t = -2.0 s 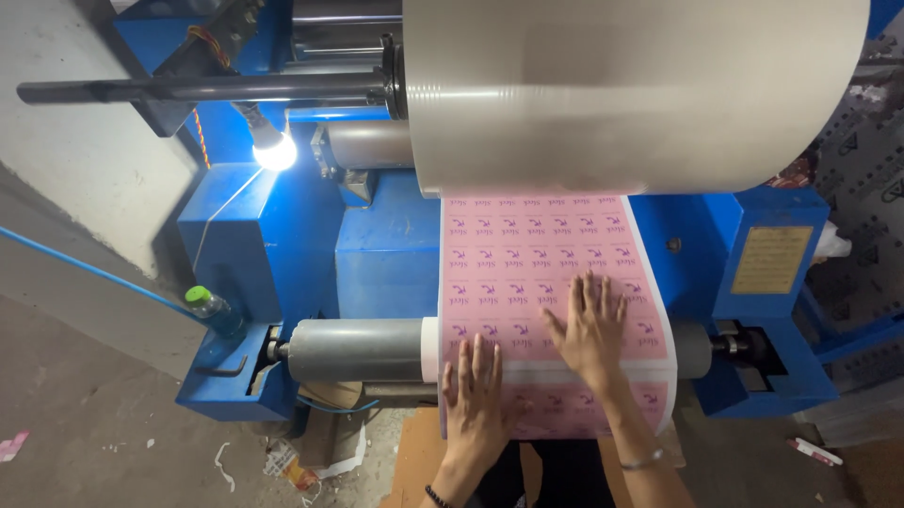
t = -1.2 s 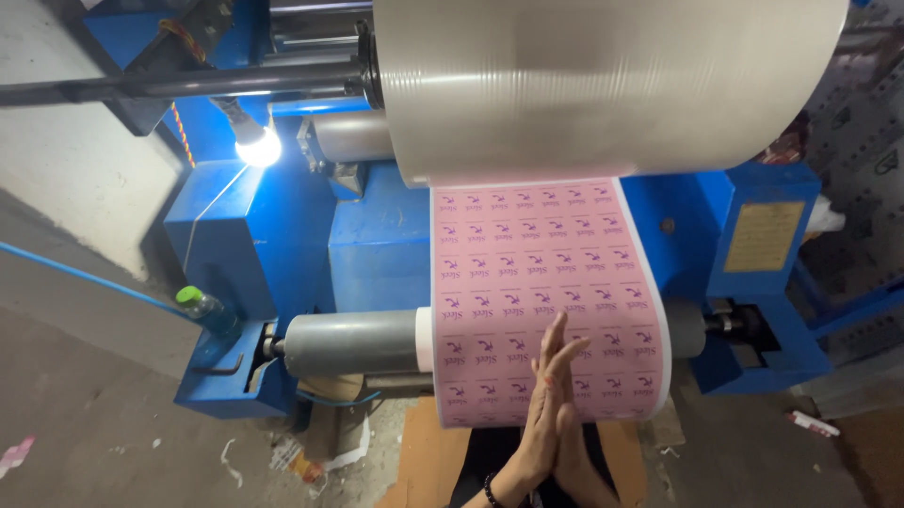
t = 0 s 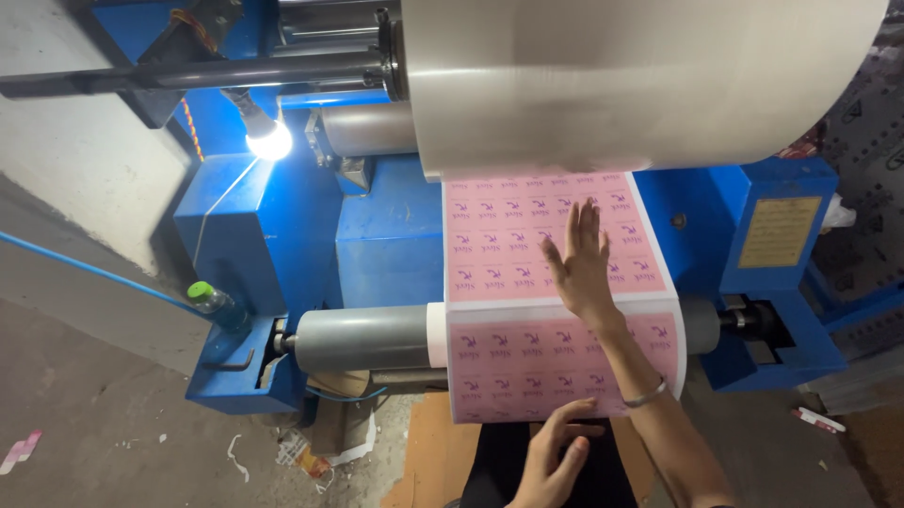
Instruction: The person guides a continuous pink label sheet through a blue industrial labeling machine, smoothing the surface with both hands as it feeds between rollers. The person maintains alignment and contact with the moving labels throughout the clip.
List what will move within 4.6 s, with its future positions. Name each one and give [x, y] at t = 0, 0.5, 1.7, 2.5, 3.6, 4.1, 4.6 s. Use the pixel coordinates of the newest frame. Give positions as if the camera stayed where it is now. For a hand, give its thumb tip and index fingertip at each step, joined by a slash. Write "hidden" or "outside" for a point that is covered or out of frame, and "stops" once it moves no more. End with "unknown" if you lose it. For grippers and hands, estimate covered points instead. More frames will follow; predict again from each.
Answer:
left hand: [585, 439]/[586, 407] [512, 375]/[514, 356] [548, 354]/[504, 307] [544, 471]/[519, 428] [560, 308]/[519, 267] [569, 392]/[531, 340] [564, 407]/[532, 373]
right hand: [544, 243]/[578, 202] [539, 321]/[563, 277] [592, 362]/[619, 327] [549, 275]/[572, 235] [581, 436]/[600, 402] [559, 280]/[587, 235] [562, 336]/[586, 292]

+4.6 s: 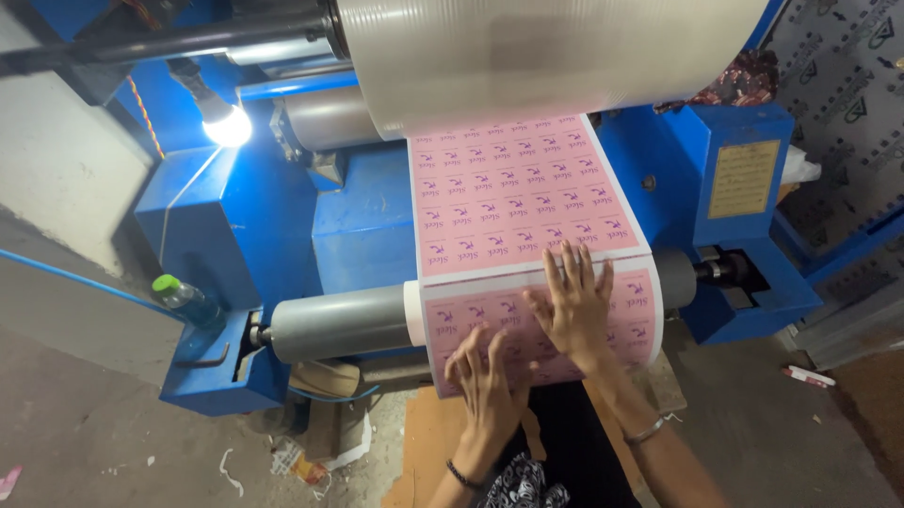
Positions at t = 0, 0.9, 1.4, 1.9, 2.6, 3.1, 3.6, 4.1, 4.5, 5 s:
left hand: [536, 364]/[501, 333] [511, 279]/[469, 248] [521, 358]/[484, 320] [490, 313]/[460, 280] [506, 281]/[442, 247] [516, 364]/[465, 325] [464, 229]/[418, 202] [499, 280]/[460, 257] [508, 341]/[471, 312] [475, 302]/[440, 271]
right hand: [528, 294]/[549, 251] [557, 422]/[563, 388] [530, 254]/[552, 221] [546, 321]/[567, 281] [626, 295]/[669, 253] [499, 262]/[536, 214] [510, 340]/[551, 287] [607, 315]/[611, 301] [540, 213]/[559, 179] [511, 313]/[528, 268]

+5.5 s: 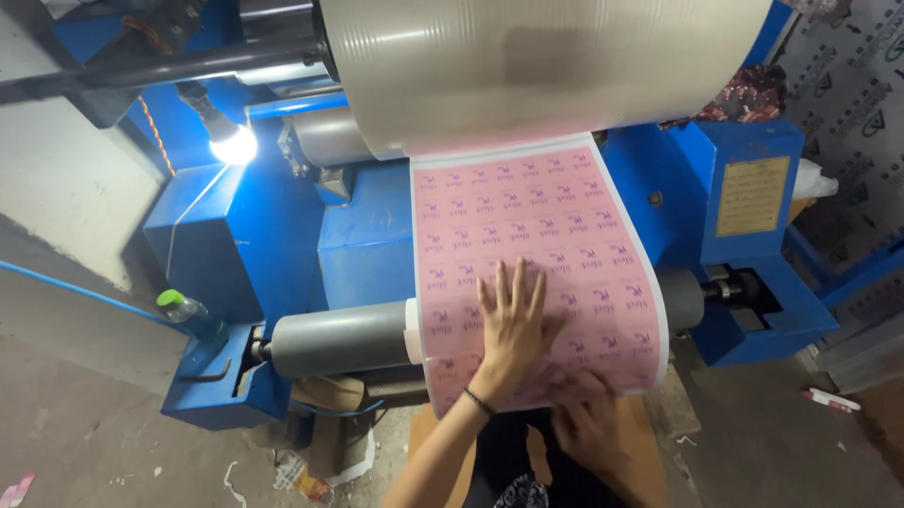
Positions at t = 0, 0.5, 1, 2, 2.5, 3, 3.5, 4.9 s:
left hand: [567, 319]/[540, 270] [566, 393]/[552, 348] [501, 350]/[476, 323] [568, 369]/[537, 320] [555, 413]/[527, 375] [500, 276]/[463, 251] [521, 360]/[483, 321] [539, 353]/[503, 312]
right hand: [555, 400]/[552, 389] [576, 210]/[600, 181] [527, 332]/[545, 289] [604, 238]/[642, 204] [578, 291]/[598, 258] [587, 386]/[614, 353] [610, 245]/[635, 212] [627, 252]/[654, 225]

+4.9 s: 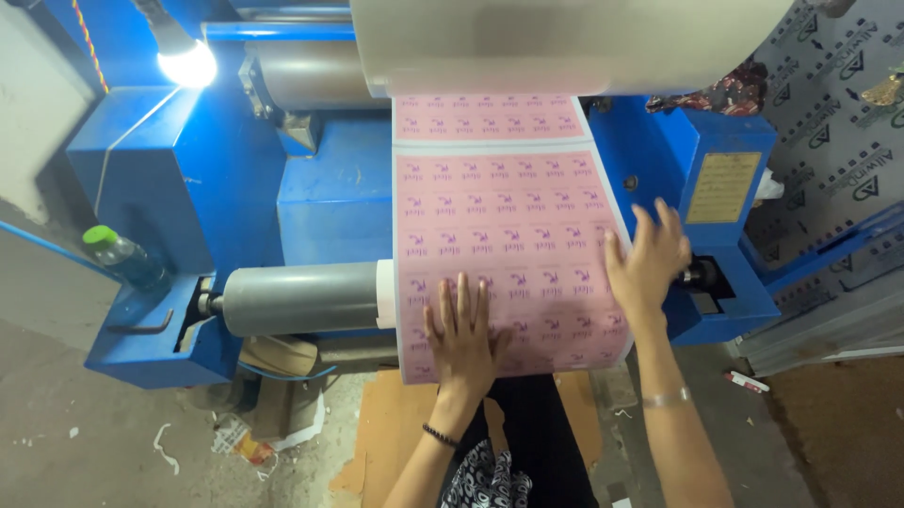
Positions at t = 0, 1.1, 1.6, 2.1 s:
left hand: [512, 326]/[481, 283] [532, 244]/[506, 215] [541, 343]/[517, 299] [517, 379]/[492, 348]
right hand: [607, 235]/[635, 210] [529, 373]/[547, 345] [592, 220]/[629, 198] [531, 297]/[555, 257]

